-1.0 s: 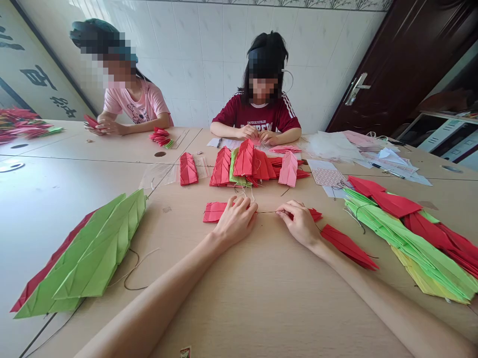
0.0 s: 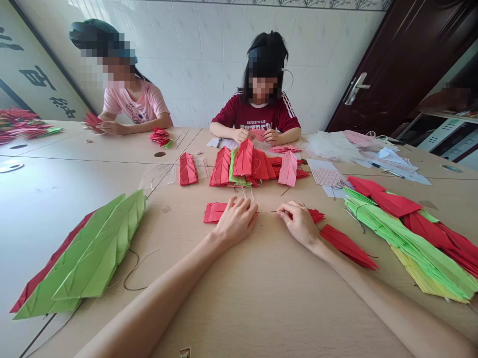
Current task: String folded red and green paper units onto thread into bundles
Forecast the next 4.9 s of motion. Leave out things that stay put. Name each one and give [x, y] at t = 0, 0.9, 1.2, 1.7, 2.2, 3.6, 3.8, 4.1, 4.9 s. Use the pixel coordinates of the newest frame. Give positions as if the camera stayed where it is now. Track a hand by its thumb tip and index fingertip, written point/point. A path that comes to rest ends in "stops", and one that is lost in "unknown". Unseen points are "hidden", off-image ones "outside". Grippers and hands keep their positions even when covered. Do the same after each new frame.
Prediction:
red folded paper stack: [309, 215] [309, 215] [309, 215] [309, 215] [302, 215] [271, 216] stops
dark thread: [267, 212] [268, 211] [268, 212] [270, 217] [270, 217] [294, 220] [299, 221] [301, 222] [295, 218]
left hand: [255, 213]/[254, 215] [255, 213]/[254, 215] [255, 213]/[254, 215] [254, 212]/[250, 213] [256, 212]/[254, 208] [266, 226]/[268, 209] stops
right hand: [280, 211]/[279, 218] [281, 210]/[280, 219] [280, 210]/[279, 218] [287, 231]/[275, 202] [301, 222]/[292, 209] [305, 225]/[298, 223] [317, 222]/[312, 225] [321, 221]/[306, 220] [293, 224]/[290, 219]

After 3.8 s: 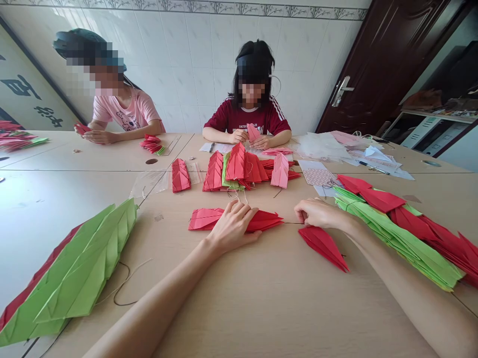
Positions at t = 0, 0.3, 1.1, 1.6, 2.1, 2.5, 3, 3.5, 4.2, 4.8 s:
dark thread: [291, 223] [294, 223] [286, 220] [288, 220] [290, 220] [291, 219] [303, 218] stops
left hand: [260, 230]/[260, 212] [260, 229]/[260, 212] [258, 228]/[261, 211] [258, 227]/[260, 211] [258, 228]/[259, 210] [259, 229]/[258, 210] [257, 229]/[259, 211] [241, 224]/[250, 208] [238, 225]/[240, 217] [237, 223]/[241, 216]
right hand: [310, 223]/[305, 225] [314, 221]/[299, 221] [287, 226]/[284, 220] [296, 223]/[298, 224] [300, 222]/[301, 224] [300, 219]/[309, 225] [264, 220]/[258, 207] [255, 227]/[252, 209] [261, 226]/[259, 211] [264, 222]/[263, 211]

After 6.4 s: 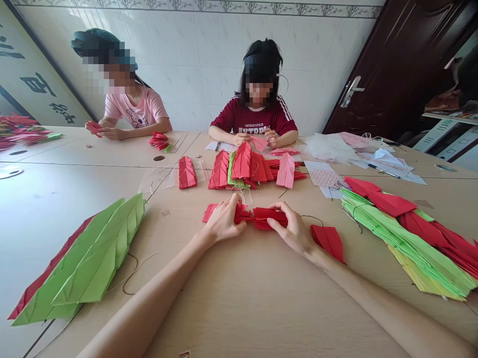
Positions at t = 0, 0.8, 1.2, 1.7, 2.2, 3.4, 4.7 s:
red folded paper stack: [220, 213] [220, 212] [220, 212] [220, 212] [219, 212] [211, 209] [209, 213]
red folded paper stack: [270, 218] [267, 219] [264, 222] [262, 222] [258, 222] [245, 213] [241, 211]
dark thread: [311, 216] [311, 216] [311, 216] [311, 216] [311, 216] [270, 217] [277, 220]
left hand: [242, 221]/[241, 209] [242, 223]/[242, 212] [242, 225]/[244, 213] [240, 223]/[244, 213] [258, 236]/[264, 211] [245, 222]/[250, 205] [249, 218]/[244, 208]
right hand: [270, 218]/[269, 211] [266, 219]/[265, 213] [261, 225]/[259, 214] [259, 228]/[258, 214] [266, 229]/[258, 214] [271, 218]/[271, 223] [285, 224]/[291, 228]

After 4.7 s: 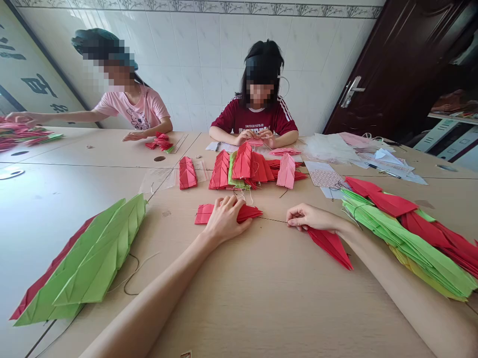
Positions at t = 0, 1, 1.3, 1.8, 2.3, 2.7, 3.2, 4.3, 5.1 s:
red folded paper stack: [242, 212] [245, 217] [247, 217] [250, 217] [251, 218] [251, 218] [251, 217] [243, 218] [230, 214]
red folded paper stack: [329, 245] [329, 245] [329, 245] [329, 245] [329, 245] [329, 245] [329, 245] [306, 229] [281, 225]
dark thread: [278, 221] [280, 215] [281, 212] [283, 209] [284, 208] [284, 208] [282, 207] [279, 215] [294, 214]
left hand: [250, 218]/[245, 209] [255, 226]/[248, 213] [255, 228]/[249, 210] [256, 229]/[249, 210] [255, 230]/[251, 211] [254, 230]/[249, 213] [254, 227]/[254, 205] [256, 224]/[258, 221] [268, 240]/[272, 218]
right hand: [286, 224]/[292, 228] [289, 215]/[294, 218] [292, 212]/[296, 214] [292, 208]/[295, 210] [295, 206]/[297, 208] [295, 207]/[297, 209] [292, 208]/[289, 211] [290, 230]/[279, 217] [293, 230]/[288, 221]

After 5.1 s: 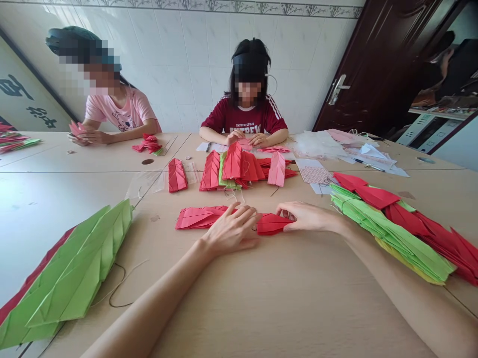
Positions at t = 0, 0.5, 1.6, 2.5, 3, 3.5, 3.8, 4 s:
red folded paper stack: [273, 224] [262, 224] [263, 226] [263, 226] [263, 226] [262, 225] [261, 222] [260, 220]
dark thread: [285, 212] [282, 211] [281, 215] [283, 216] [292, 214] [303, 227] stops
left hand: [260, 240]/[263, 217] [261, 238]/[262, 215] [260, 238]/[261, 218] [259, 238]/[261, 218] [260, 238]/[261, 216] [259, 236]/[260, 217] [257, 233]/[259, 214] [256, 230]/[257, 212]
right hand: [284, 229]/[279, 220] [272, 221]/[265, 215] [280, 215]/[278, 215] [287, 215]/[292, 219] [297, 197]/[304, 202] [312, 226]/[317, 223] [315, 228]/[318, 225] [317, 225]/[320, 224]

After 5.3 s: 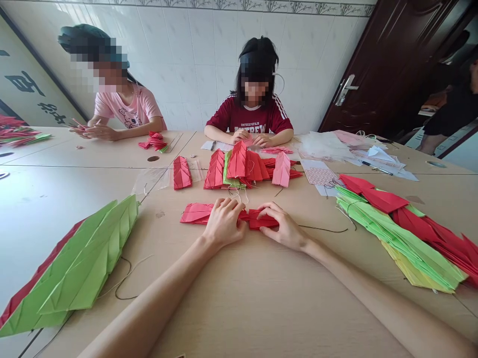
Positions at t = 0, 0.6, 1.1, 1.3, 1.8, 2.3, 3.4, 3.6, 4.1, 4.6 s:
red folded paper stack: [264, 219] [267, 216] [268, 218] [268, 219] [268, 219] [263, 221] [255, 220] [256, 221] [250, 214] [247, 214]
left hand: [240, 220]/[246, 213] [238, 216]/[244, 215] [239, 220]/[244, 216] [239, 218]/[244, 217] [239, 218]/[242, 215] [238, 212]/[242, 208] [248, 218]/[249, 215] [256, 230]/[255, 220] [253, 222]/[252, 207] [250, 220]/[248, 203]
right hand: [261, 227]/[257, 222] [264, 225]/[260, 220] [266, 228]/[261, 221] [265, 228]/[261, 221] [265, 224]/[262, 223] [260, 227]/[257, 228] [252, 230]/[248, 221] [265, 229]/[256, 217] [275, 217]/[266, 211] [268, 216]/[270, 220]

